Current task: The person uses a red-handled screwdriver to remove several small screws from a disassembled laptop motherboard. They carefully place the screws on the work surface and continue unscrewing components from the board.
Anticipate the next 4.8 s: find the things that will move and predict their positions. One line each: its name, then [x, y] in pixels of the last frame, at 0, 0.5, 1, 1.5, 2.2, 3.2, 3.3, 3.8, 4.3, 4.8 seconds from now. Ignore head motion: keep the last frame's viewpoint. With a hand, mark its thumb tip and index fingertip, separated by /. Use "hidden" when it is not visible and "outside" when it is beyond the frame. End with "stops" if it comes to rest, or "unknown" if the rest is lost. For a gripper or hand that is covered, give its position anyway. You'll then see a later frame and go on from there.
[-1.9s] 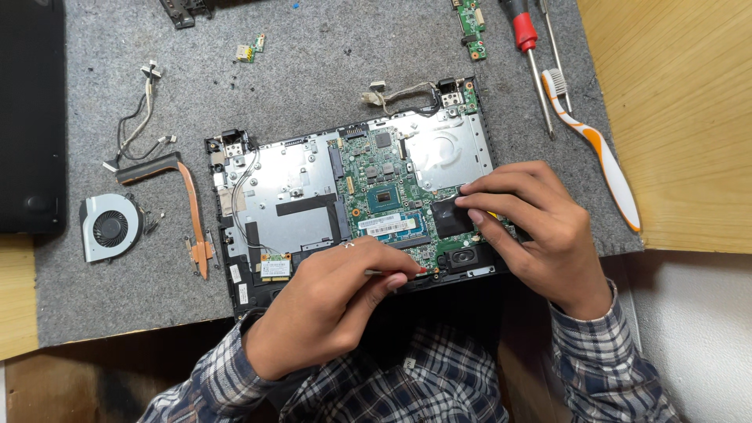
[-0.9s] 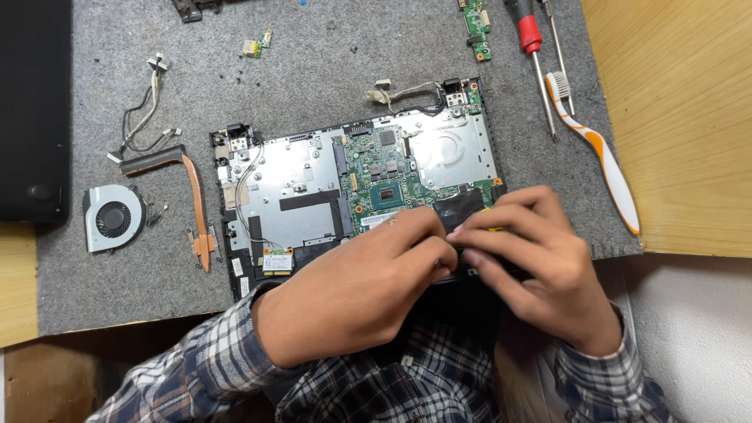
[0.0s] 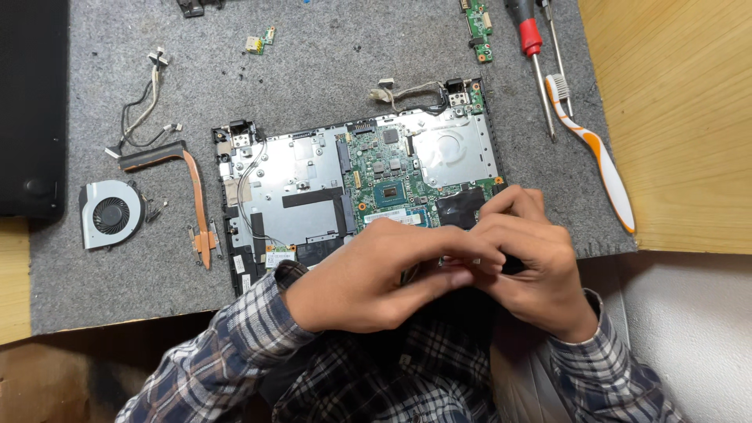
small red precision screwdriver: [452, 261] [447, 259] hidden hidden hidden [276, 113] [272, 78] [283, 101] [291, 99] [304, 20]
tiny screw: hidden hidden hidden hidden hidden [318, 148] [319, 112] [316, 127] [316, 123] [341, 29]
left hand: [469, 280]/[497, 265] [469, 278]/[496, 233] [463, 277]/[506, 260] [460, 271]/[473, 274] [462, 270]/[465, 270] [264, 94]/[278, 101] [255, 55]/[264, 67] [274, 82]/[280, 91] [277, 74]/[290, 89] [291, 11]/[311, 14]
right hand: [456, 257]/[474, 265] [450, 268]/[448, 248] [455, 265]/[454, 253] [447, 256]/[466, 268] [445, 262]/[459, 267] [507, 207]/[499, 195] [499, 202]/[485, 190] [524, 198]/[488, 197] [513, 197]/[479, 196] [505, 202]/[479, 197]

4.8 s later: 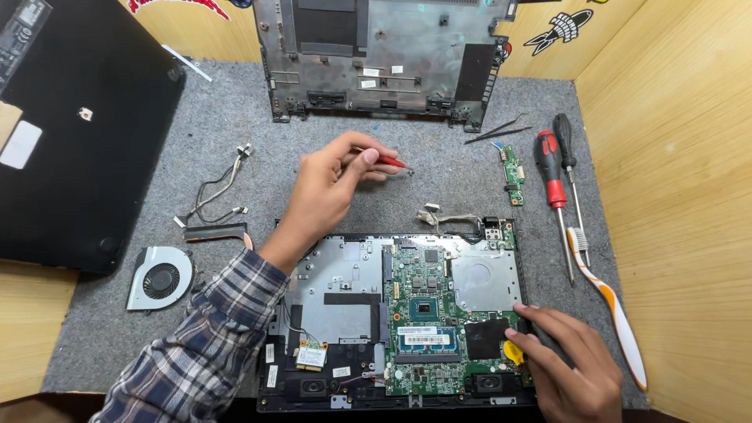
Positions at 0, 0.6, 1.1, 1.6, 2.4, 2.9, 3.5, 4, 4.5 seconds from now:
small red precision screwdriver: [384, 160] [391, 169] [391, 166] [392, 167] [393, 167] [396, 168] [494, 271] [453, 216] [451, 219]
tiny screw: [412, 172] [413, 173] [413, 172] [413, 173] [414, 172] [423, 173] [514, 282] hidden hidden
left hand: [376, 153]/[390, 155] [386, 165]/[401, 166] [385, 163]/[399, 163] [387, 164]/[400, 165] [387, 164]/[400, 165] [389, 166]/[404, 165] [473, 262]/[486, 267] [444, 206]/[456, 212] [442, 214]/[454, 219]
right hand: [534, 343]/[509, 332] [533, 344]/[508, 333] [534, 345]/[508, 333] [534, 344]/[508, 334] [534, 345]/[508, 333] [535, 343]/[509, 333] [552, 336]/[541, 329] [531, 349]/[519, 333] [525, 350]/[517, 340]

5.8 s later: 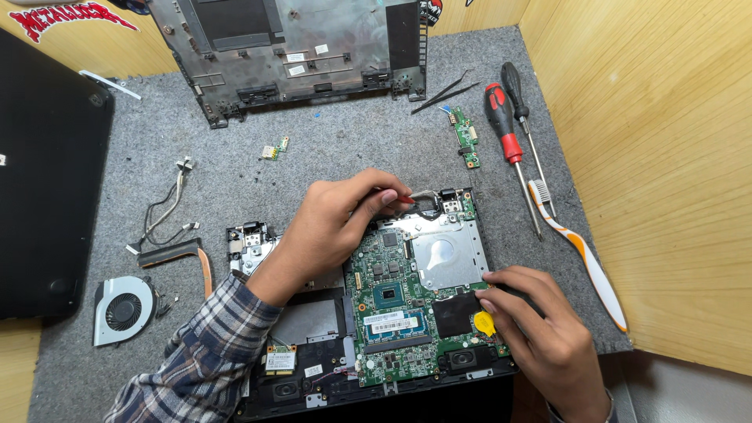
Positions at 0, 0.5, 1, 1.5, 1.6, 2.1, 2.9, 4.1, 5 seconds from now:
left hand: [389, 193]/[405, 196] [385, 191]/[400, 195] [385, 195]/[398, 198] [386, 198]/[399, 199] [386, 197]/[399, 200] [385, 196]/[398, 197] [512, 358]/[525, 351] [515, 359]/[527, 354] [517, 373]/[525, 364]
right hand: [491, 304]/[482, 294] [490, 304]/[482, 294] [490, 304]/[482, 293] [491, 306]/[481, 292] [491, 304]/[481, 293] [490, 307]/[480, 293] [534, 300]/[520, 295] [544, 315]/[531, 312] [541, 313]/[529, 312]

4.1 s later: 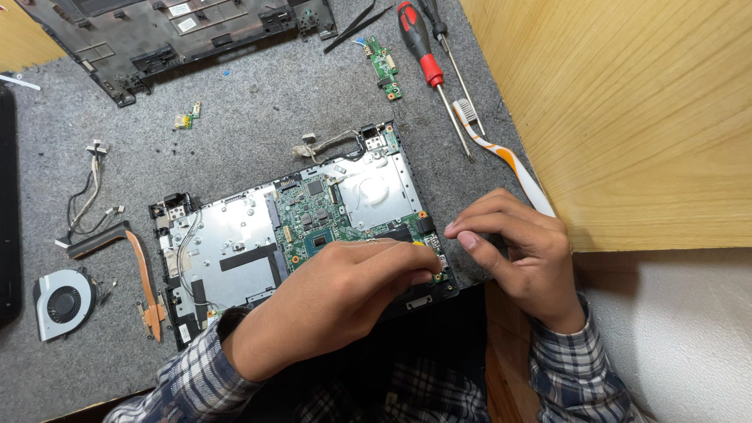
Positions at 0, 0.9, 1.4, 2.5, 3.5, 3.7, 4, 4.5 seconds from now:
left hand: [422, 278]/[435, 271] [424, 291]/[434, 281] [419, 291]/[428, 280] [425, 297]/[436, 284] [403, 294]/[418, 280] [406, 298]/[423, 286] [413, 304]/[428, 297] [409, 301]/[429, 295]
right hand: [460, 233]/[450, 233] [458, 231]/[449, 233] [455, 231]/[447, 234] [455, 230]/[446, 233] [443, 294]/[449, 288] [454, 291]/[453, 284] stops

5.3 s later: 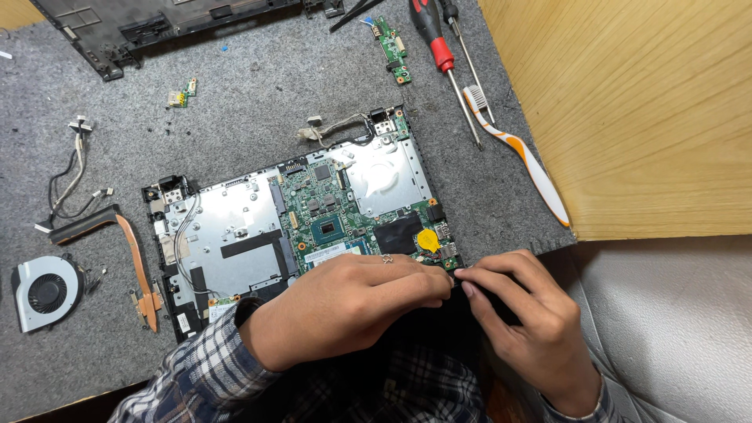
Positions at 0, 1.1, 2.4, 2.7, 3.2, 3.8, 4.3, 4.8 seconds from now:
left hand: [431, 303]/[445, 297] [428, 297]/[444, 294] [425, 285]/[442, 273] [427, 284]/[442, 273] [426, 284]/[441, 273] [427, 282]/[445, 272] [420, 286]/[438, 272] [426, 284]/[441, 274]
right hand: [468, 286]/[460, 273] [465, 286]/[458, 271] [463, 277]/[459, 268] [463, 275]/[459, 267] [463, 274]/[457, 264] [457, 275]/[456, 259] stops

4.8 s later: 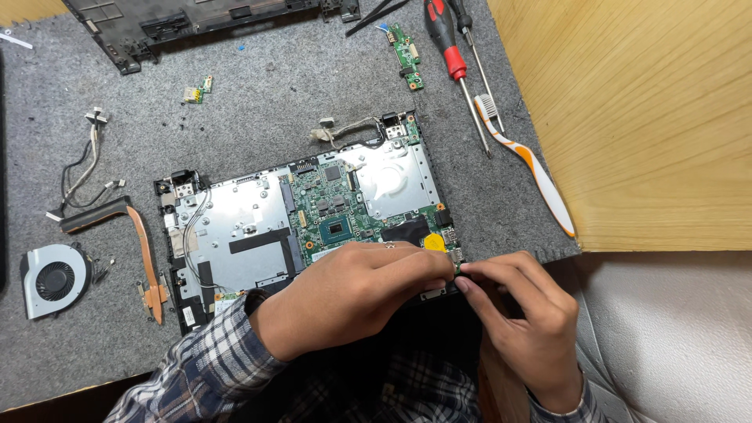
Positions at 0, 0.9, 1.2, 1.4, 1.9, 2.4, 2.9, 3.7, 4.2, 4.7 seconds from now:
left hand: [435, 287]/[449, 277] [444, 278]/[467, 276] [441, 276]/[472, 277] [439, 274]/[470, 278] [441, 274]/[468, 278] [487, 283]/[473, 272] [474, 268]/[491, 258] [479, 266]/[515, 233] [475, 270]/[508, 274] [498, 293]/[512, 278]
right hand: [462, 280]/[463, 269] [463, 276]/[463, 271] [467, 273]/[465, 270] [465, 273]/[466, 273] [463, 271]/[465, 270] [470, 270]/[466, 270] [465, 272]/[465, 267] [468, 274]/[476, 273] [465, 267]/[473, 252] [462, 273]/[475, 276]

